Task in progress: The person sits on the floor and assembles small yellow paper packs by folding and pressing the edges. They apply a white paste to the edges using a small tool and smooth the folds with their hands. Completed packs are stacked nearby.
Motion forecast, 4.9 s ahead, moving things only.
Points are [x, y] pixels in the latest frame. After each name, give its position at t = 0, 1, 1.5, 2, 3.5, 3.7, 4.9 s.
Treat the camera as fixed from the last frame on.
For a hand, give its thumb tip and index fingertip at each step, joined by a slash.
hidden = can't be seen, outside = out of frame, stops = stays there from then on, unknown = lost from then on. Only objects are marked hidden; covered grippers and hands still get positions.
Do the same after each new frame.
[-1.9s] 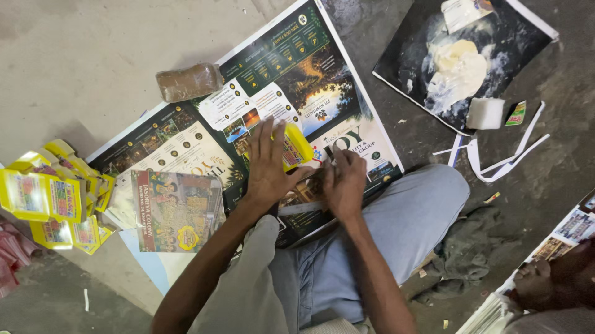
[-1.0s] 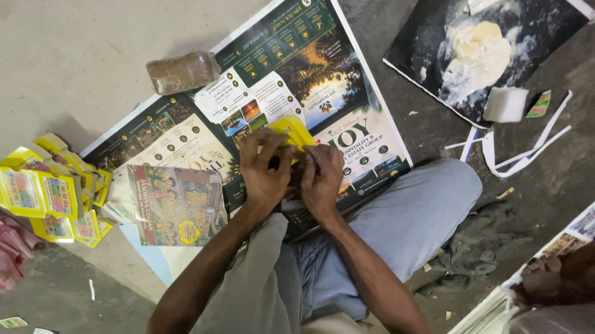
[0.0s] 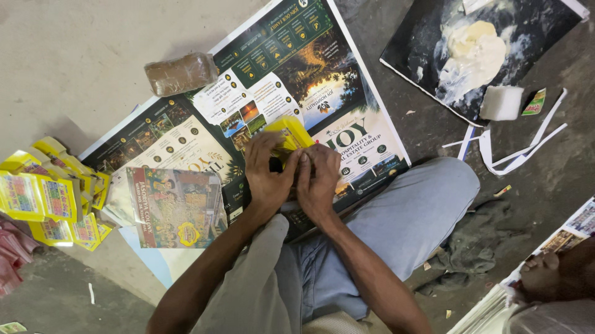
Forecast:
left hand: [296, 151]/[281, 140] [296, 152]/[281, 139] [293, 156]/[280, 140] [292, 162]/[274, 140] stops

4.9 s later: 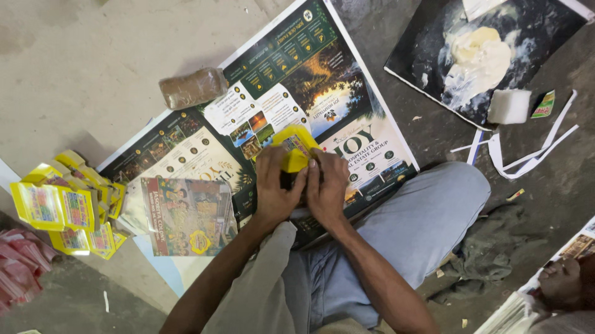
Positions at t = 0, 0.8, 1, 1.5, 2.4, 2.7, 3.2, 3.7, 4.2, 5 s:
right hand: [313, 163]/[313, 153] [311, 164]/[313, 154] [311, 164]/[316, 150] [312, 164]/[315, 152] [310, 166]/[312, 154] [312, 163]/[312, 157] [313, 163]/[313, 154] [304, 176]/[311, 160] [309, 162]/[310, 150] [310, 162]/[313, 148]

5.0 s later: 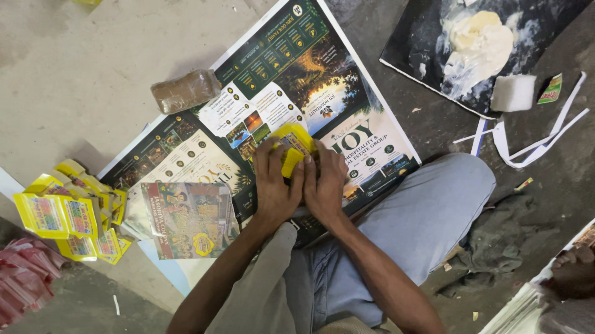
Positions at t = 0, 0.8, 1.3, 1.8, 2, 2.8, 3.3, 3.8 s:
right hand: [309, 159]/[312, 145] [303, 175]/[308, 156] [308, 164]/[309, 152] [309, 161]/[310, 149] stops

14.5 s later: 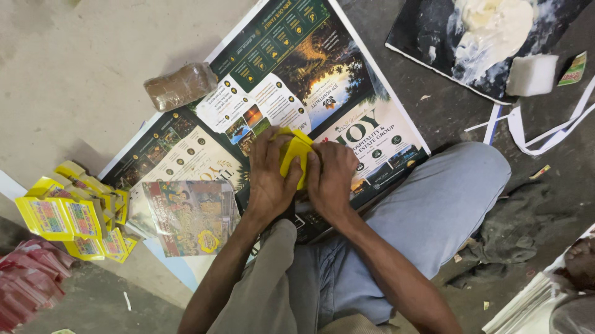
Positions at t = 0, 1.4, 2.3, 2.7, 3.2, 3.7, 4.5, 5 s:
stack of yellow paper packs: [297, 155] [294, 149] [295, 143] [301, 148] [305, 151] [304, 156] [288, 145] [298, 148]
brown tape-wrapped block: [180, 86] [180, 86] [180, 86] [180, 86] [180, 86] [180, 86] [180, 86] [201, 113]
left hand: [296, 160]/[285, 138] [265, 158]/[269, 133] [277, 153]/[282, 131] [306, 139]/[297, 129] [303, 125]/[291, 124] [307, 97]/[310, 67] [337, 186]/[333, 159] [342, 181]/[350, 156]
right hand: [312, 156]/[313, 145] [291, 172]/[314, 121] [297, 163]/[312, 134] [307, 141]/[311, 132] [314, 153]/[319, 147] [320, 151]/[325, 143] [262, 92]/[246, 59] [190, 128]/[170, 63]

